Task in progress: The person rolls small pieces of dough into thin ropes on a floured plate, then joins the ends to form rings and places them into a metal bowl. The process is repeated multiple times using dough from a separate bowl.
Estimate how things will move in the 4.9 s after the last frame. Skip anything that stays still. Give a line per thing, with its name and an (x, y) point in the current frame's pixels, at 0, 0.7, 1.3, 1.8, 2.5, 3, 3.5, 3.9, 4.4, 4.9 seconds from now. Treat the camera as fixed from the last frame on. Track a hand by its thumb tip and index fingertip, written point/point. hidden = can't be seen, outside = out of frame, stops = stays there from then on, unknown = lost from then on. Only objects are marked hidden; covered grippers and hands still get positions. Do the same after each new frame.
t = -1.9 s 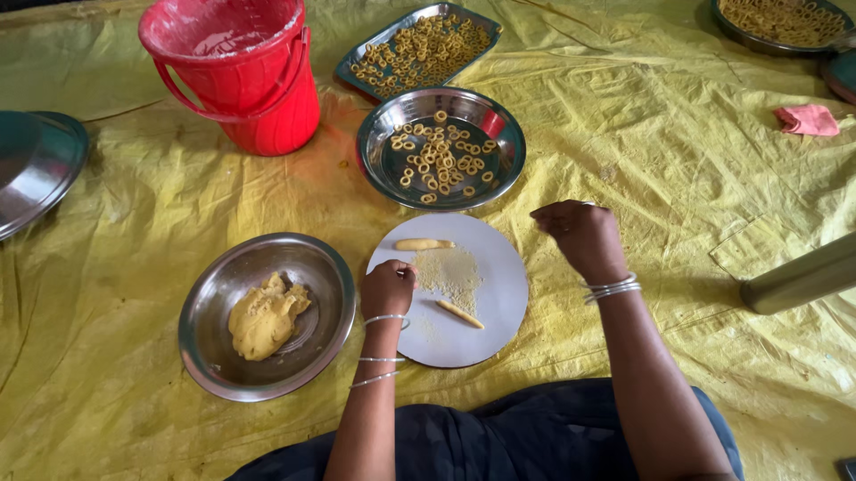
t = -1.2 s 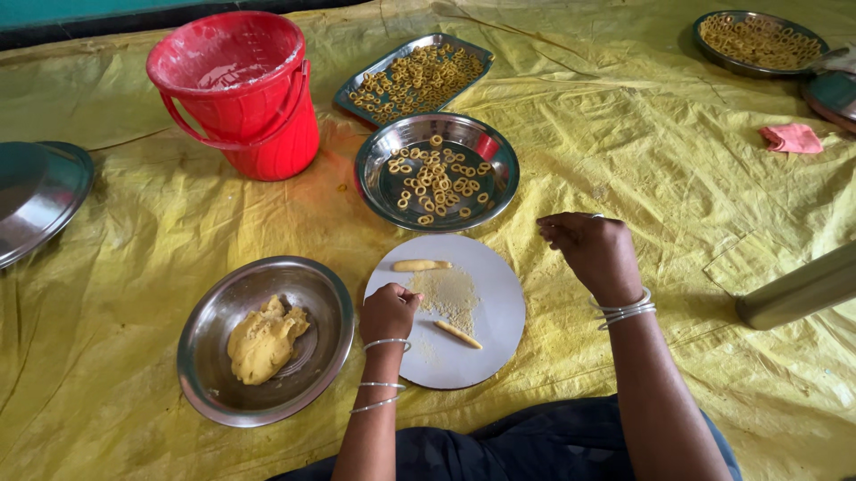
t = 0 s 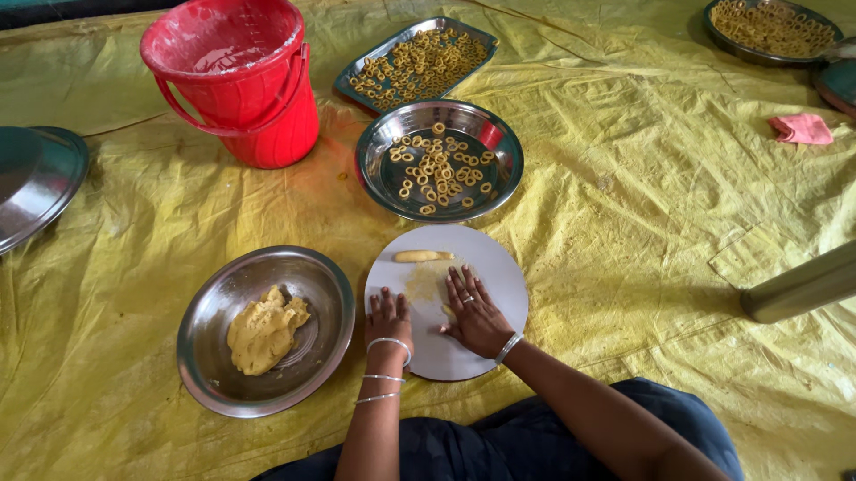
yellow dough rope: (452, 315) (438, 333) (463, 302) (457, 303) (450, 305) (460, 295) (466, 317) (466, 317) (459, 304) (449, 320)
short thick dough roll: (423, 255) (423, 255) (423, 255) (423, 255) (423, 255) (423, 255) (408, 262) (419, 241) (429, 237) (429, 237)
left hand: (399, 346)/(399, 294) (398, 317)/(391, 282) (397, 315)/(391, 288) (394, 315)/(388, 285) (395, 329)/(390, 289) (394, 330)/(392, 290) (399, 322)/(389, 292) (400, 324)/(391, 291) (403, 364)/(388, 285) (417, 321)/(406, 300)
right hand: (434, 330)/(447, 278) (416, 371)/(423, 315) (438, 316)/(446, 269) (431, 346)/(439, 289) (449, 319)/(451, 278) (454, 307)/(465, 265) (416, 272)/(405, 248) (431, 247)/(420, 224) (475, 321)/(479, 300) (474, 308)/(473, 304)

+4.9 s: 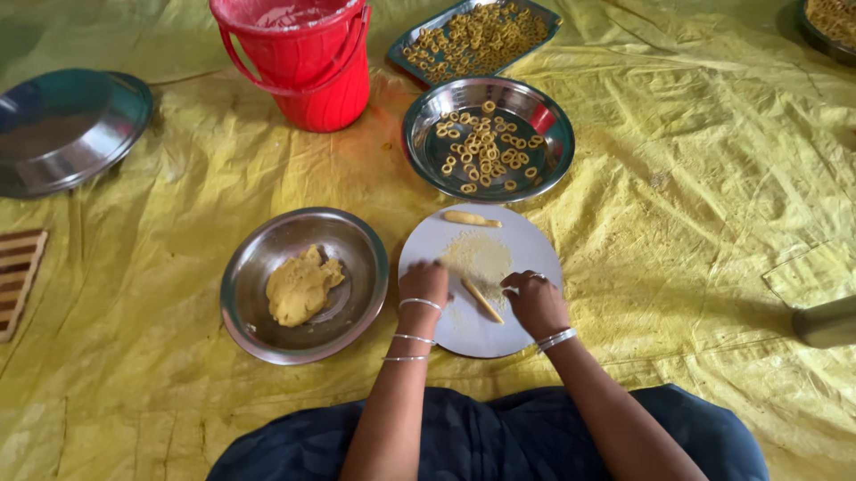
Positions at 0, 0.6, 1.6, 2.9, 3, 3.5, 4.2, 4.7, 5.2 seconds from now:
yellow dough rope: (481, 299) (475, 281) (467, 281) (465, 275) (465, 264) (465, 272) (461, 295) (462, 281) (471, 272)
left hand: (448, 297)/(439, 276) (443, 273)/(444, 272) (428, 316)/(420, 256) (412, 279)/(415, 254) (411, 288)/(415, 256) (412, 294)/(416, 257) (408, 283)/(415, 253) (422, 294)/(417, 248) (420, 292)/(400, 247)
right hand: (508, 290)/(507, 285) (531, 267)/(524, 261) (451, 317)/(479, 277) (450, 322)/(481, 274) (452, 299)/(480, 254) (452, 302)/(481, 256) (441, 340)/(471, 286) (443, 320)/(472, 270) (429, 288)/(454, 243)

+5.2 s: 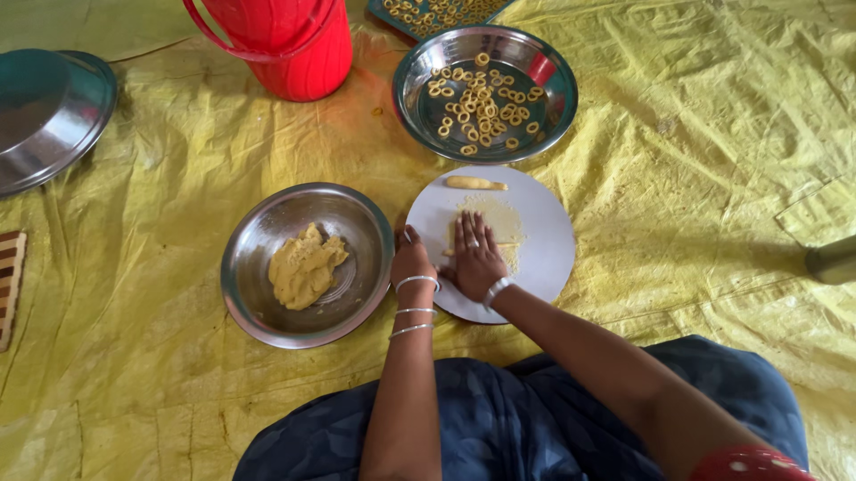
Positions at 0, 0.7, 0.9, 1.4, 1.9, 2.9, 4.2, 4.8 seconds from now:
yellow dough rope: (481, 247) (487, 266) (484, 262) (494, 260) (494, 257) (486, 241) (515, 250) (507, 233)
left hand: (429, 271)/(405, 226) (419, 254)/(406, 227) (419, 255)/(404, 228) (421, 258)/(405, 228) (423, 261)/(405, 226) (535, 262)/(510, 213) (541, 282)/(505, 234) (529, 244)/(493, 205)
right hand: (440, 267)/(462, 219) (477, 312)/(495, 258) (469, 296)/(488, 245) (493, 290)/(516, 243) (493, 288)/(524, 240) (646, 169)/(625, 165) (655, 147)/(618, 147) (647, 147)/(608, 149)

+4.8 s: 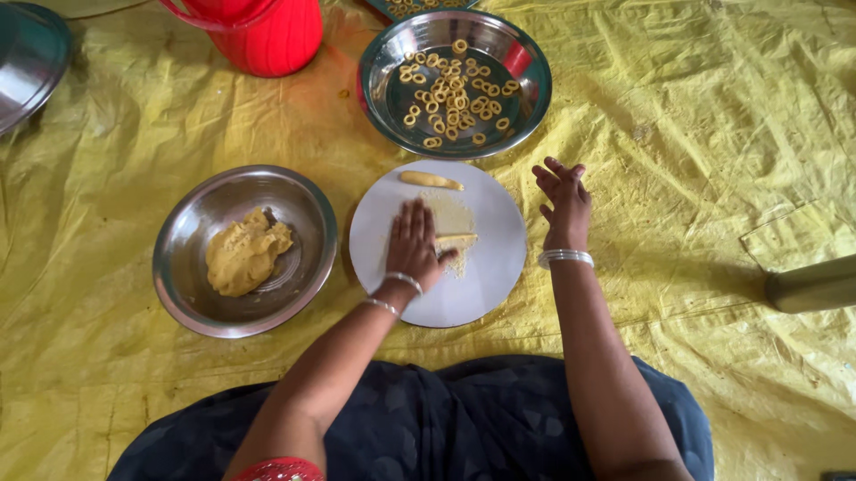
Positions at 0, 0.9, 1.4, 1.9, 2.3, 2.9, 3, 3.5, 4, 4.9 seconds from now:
yellow dough rope: (437, 237) (448, 267) (454, 258) (456, 254) (458, 255) (461, 270) (465, 277) (464, 277) (462, 236) (450, 263)
left hand: (458, 251)/(427, 206) (461, 314)/(432, 262) (473, 293)/(440, 243) (471, 290)/(442, 239) (468, 287)/(444, 234) (487, 274)/(470, 216) (489, 289)/(475, 226) (492, 301)/(485, 239) (481, 226)/(460, 174) (461, 278)/(443, 220)
right hand: (582, 163)/(548, 159) (576, 162)/(538, 160) (569, 164)/(530, 164) (567, 162)/(527, 164) (564, 162)/(524, 163) (563, 164)/(523, 166) (563, 164)/(523, 166) (558, 166)/(519, 168) stops

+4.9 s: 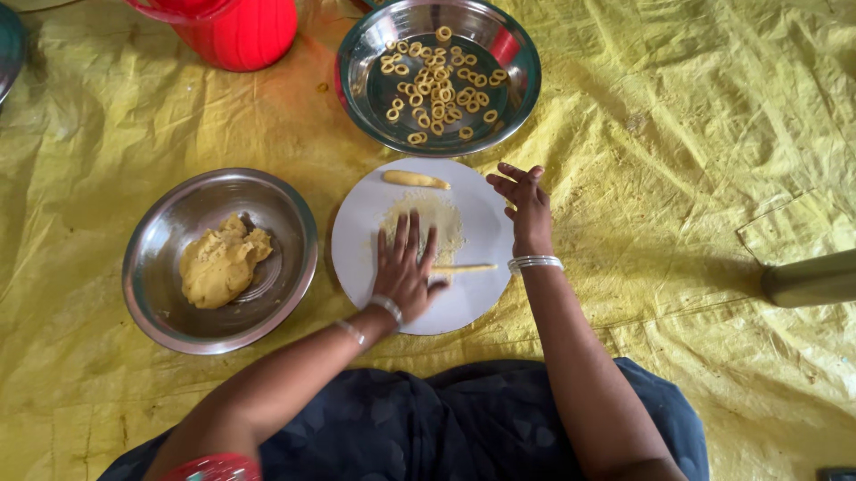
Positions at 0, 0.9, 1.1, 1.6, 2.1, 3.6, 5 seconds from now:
yellow dough rope: (439, 269) (435, 248) (436, 253) (445, 264) (444, 262) (428, 277) (418, 262)
left hand: (451, 283)/(431, 224) (441, 226)/(407, 172) (382, 198)/(336, 159) (393, 295)/(349, 257) (372, 287)/(334, 247) (368, 289)/(351, 281) (366, 282)/(351, 277)
right hand: (539, 167)/(503, 170) (536, 171)/(500, 173) (514, 177)/(490, 179) (398, 307)/(407, 257) (391, 312)/(407, 258) (377, 316)/(396, 264) (409, 286)/(434, 239)

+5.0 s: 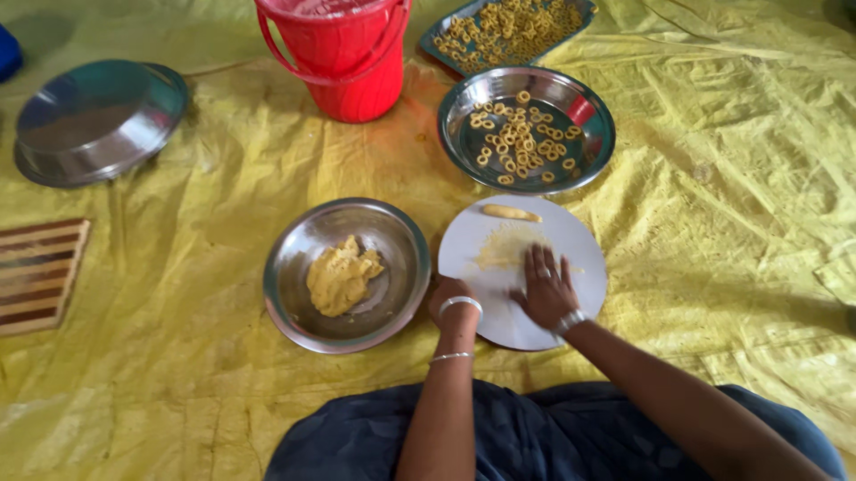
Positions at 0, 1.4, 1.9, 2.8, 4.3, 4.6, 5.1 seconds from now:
yellow dough rope: (522, 267) (525, 259) (527, 252) (519, 277) (526, 277) (525, 274) (539, 270)
left hand: (460, 290)/(444, 285) (459, 294)/(427, 269) (449, 275)/(437, 279) (456, 284)/(436, 276) (462, 289)/(437, 271) (473, 272)/(468, 260) (503, 277)/(497, 273)
right hand: (507, 291)/(531, 249) (517, 282)/(549, 240) (484, 269)/(509, 232) (476, 334)/(480, 283) (520, 320)/(543, 273) (513, 316)/(537, 266) (570, 274)/(572, 252)

